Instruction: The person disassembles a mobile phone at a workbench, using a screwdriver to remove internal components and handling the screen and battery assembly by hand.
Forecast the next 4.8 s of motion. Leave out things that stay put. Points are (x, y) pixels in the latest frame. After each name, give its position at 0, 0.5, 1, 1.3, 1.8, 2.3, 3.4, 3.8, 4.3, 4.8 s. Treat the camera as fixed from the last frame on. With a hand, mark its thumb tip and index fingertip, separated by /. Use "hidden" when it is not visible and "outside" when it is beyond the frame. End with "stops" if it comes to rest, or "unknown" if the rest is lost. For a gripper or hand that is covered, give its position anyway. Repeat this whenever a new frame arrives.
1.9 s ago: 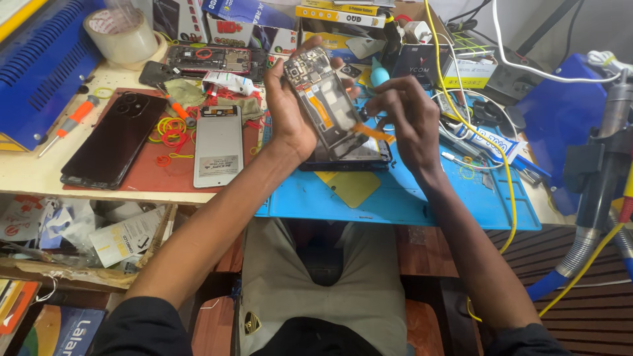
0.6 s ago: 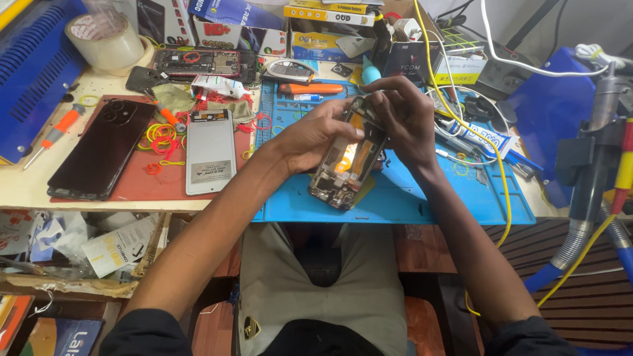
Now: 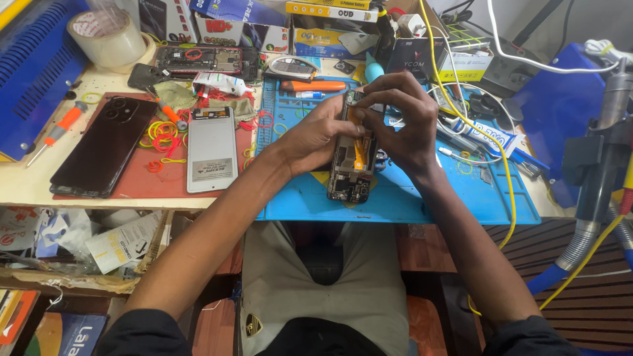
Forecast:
opened phone chassis with circuit board: (354, 150) (353, 148) (353, 149) (352, 150) (351, 148) (350, 150) (344, 152) (338, 151) (336, 144) (334, 139)
orange flex ribbon cable: (362, 146) (361, 146) (363, 147) (364, 148) (361, 144) (357, 145) (354, 149) (355, 148) (346, 144) (362, 117)
left hand: (362, 129)/(376, 100) (361, 128)/(376, 96) (362, 130)/(378, 87) (363, 133)/(375, 102) (356, 128)/(371, 99) (356, 139)/(373, 86) (364, 144)/(379, 81) (346, 110)/(374, 70) (310, 68)/(360, 60) (330, 73)/(350, 87)
right hand: (358, 111)/(364, 102) (357, 112)/(358, 101) (356, 108)/(358, 99) (356, 111)/(359, 100) (365, 106)/(364, 91) (354, 114)/(358, 100) (362, 118)/(366, 106) (363, 118)/(365, 108) (361, 121)/(366, 111) (375, 101)/(377, 99)

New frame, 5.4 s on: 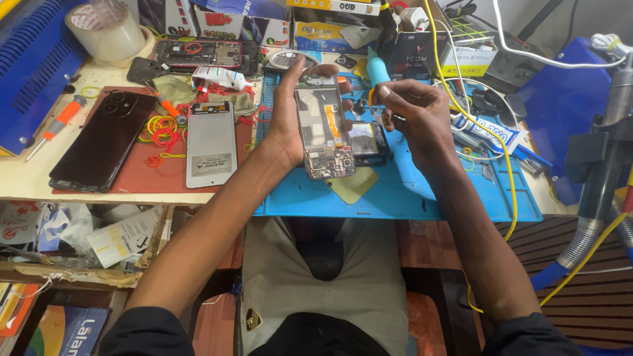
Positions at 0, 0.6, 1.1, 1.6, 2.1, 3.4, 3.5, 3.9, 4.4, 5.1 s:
opened phone chassis with circuit board: (324, 129) (317, 122) (330, 135) (333, 141) (333, 141) (340, 141) (338, 141) (338, 144) (340, 147) (318, 114)
orange flex ribbon cable: (372, 101) (360, 137) (358, 143) stops
long grey electric screwdriver: hidden hidden hidden hidden hidden (415, 111) (415, 111) (431, 115) (447, 136) (377, 127)
left hand: (298, 56)/(335, 72) (273, 57)/(320, 56) (307, 63)/(356, 73) (317, 61)/(366, 80) (320, 64)/(361, 83) (330, 47)/(387, 84) (328, 45)/(387, 85) (335, 51)/(392, 93) (348, 63)/(395, 96) (327, 56)/(340, 69)
right hand: (382, 91)/(378, 93) (368, 115)/(366, 109) (375, 103)/(374, 97) (376, 92)/(371, 94) (417, 63)/(409, 67) (448, 115)/(454, 121) (447, 113)/(452, 121) (449, 129)/(443, 124) (478, 142)/(485, 133) (394, 106)/(391, 107)

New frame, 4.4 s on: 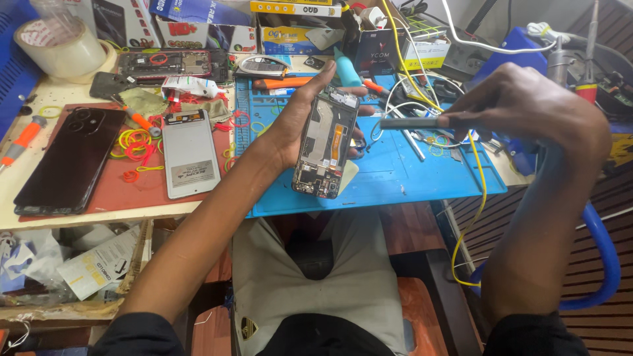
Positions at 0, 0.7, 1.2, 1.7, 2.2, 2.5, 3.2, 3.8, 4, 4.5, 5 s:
opened phone chassis with circuit board: (325, 142) (302, 113) (311, 120) (304, 120) (297, 116) (303, 124) (306, 138) (305, 143) (304, 141) (310, 140) (306, 144)
long grey electric screwdriver: (420, 123) (357, 120) (359, 139) (352, 141) (339, 74) (346, 66) (341, 75) (337, 75) (338, 77) (343, 73) (385, 50)
looped white charging cable: (420, 101) (420, 101) (431, 102) (449, 102) stops
left hand: (327, 61)/(370, 90) (305, 57)/(317, 68) (320, 65)/(332, 78) (314, 67)/(328, 79) (268, 56)/(309, 68) (279, 60)/(317, 69) (297, 68)/(340, 93) (299, 70)/(340, 98) (298, 69)/(337, 94) (294, 70)/(335, 89) (288, 73)/(331, 87)
right hand: (448, 124)/(453, 117) (370, 100)/(366, 101) (440, 105)/(438, 94) (379, 84)/(382, 93) (351, 89)/(336, 88) (358, 83)/(342, 73) (356, 99)/(337, 87) (353, 94)/(334, 89) (354, 94)/(335, 88) (358, 90)/(338, 88) (384, 70)/(376, 57)

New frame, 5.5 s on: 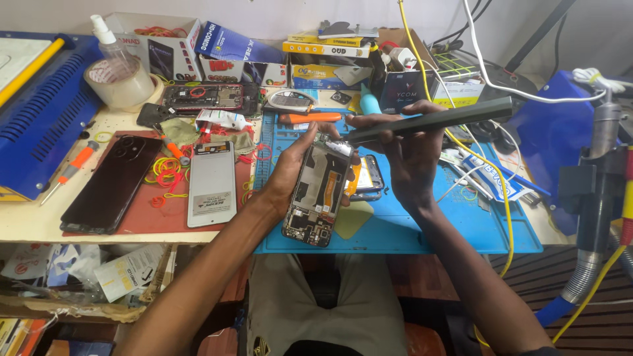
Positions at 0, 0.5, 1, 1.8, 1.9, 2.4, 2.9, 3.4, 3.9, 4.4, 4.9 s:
long grey electric screwdriver: (430, 121) (418, 123) (418, 125) (398, 132) (397, 131) (401, 127) (394, 133) (394, 135) (401, 137) stops
right hand: (385, 129)/(406, 112) (380, 131)/(401, 117) (379, 131)/(402, 119) (377, 138)/(396, 123) (375, 139)/(394, 123) (376, 137)/(396, 121) (392, 133)/(392, 124) stops

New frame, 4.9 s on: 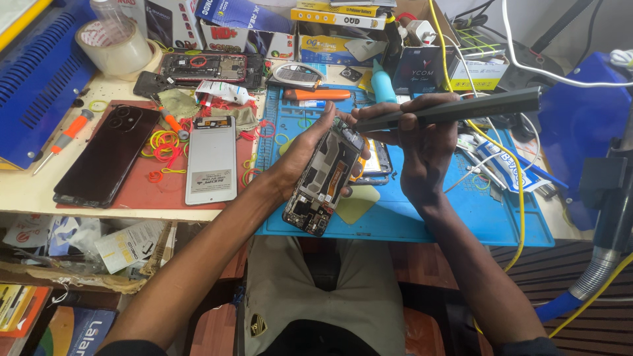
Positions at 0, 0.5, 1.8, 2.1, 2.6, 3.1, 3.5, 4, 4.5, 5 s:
opened phone chassis with circuit board: (322, 178) (323, 177) (324, 176) (326, 176) (322, 174) (313, 179) (307, 173) stops
long grey electric screwdriver: (447, 112) (442, 112) (459, 111) (421, 60) (378, 139) stops
left hand: (325, 103)/(356, 124) (324, 104)/(356, 123) (324, 104)/(358, 125) (325, 104)/(357, 124) (321, 112)/(353, 118) (324, 112)/(352, 134) (335, 109)/(350, 122) (339, 102)/(354, 122) (335, 103)/(355, 124) (346, 115)/(347, 137)
right hand: (409, 113)/(408, 106) (410, 113)/(410, 105) (428, 113)/(426, 106) (415, 90)/(426, 94) (379, 121)/(373, 105) (349, 136)/(344, 124) (349, 135)/(348, 126) (354, 132)/(357, 122) (352, 135)/(356, 125) (351, 139)/(354, 129)

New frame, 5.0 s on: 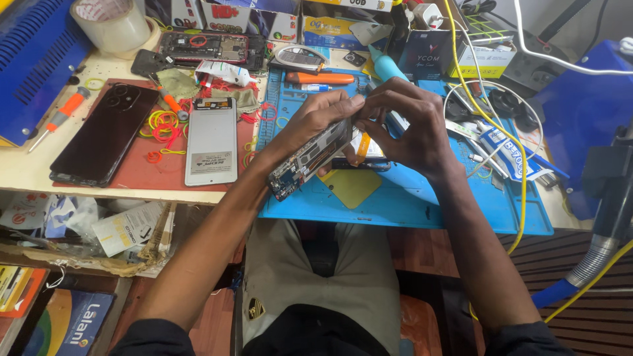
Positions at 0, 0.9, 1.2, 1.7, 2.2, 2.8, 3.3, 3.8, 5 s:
opened phone chassis with circuit board: (312, 156) (311, 143) (313, 149) (315, 154) stops
long grey electric screwdriver: (396, 121) (395, 92) (416, 72) (462, 65) (453, 78) (449, 81) (445, 83) (444, 85) (431, 44)
left hand: (357, 96)/(356, 120) (315, 77)/(347, 85) (322, 81)/(349, 99) (326, 88)/(351, 105) (326, 88)/(351, 104) (329, 89)/(352, 104) (329, 88)/(351, 105) (329, 90)/(351, 106) (329, 89)/(356, 100)
right hand: (359, 122)/(363, 112) (401, 112)/(407, 108) (429, 80)/(402, 77) (432, 71)/(449, 52) (410, 88)/(433, 72) (408, 89)/(431, 77) (406, 91)/(431, 79) (405, 91)/(433, 79) (418, 83)/(427, 68)

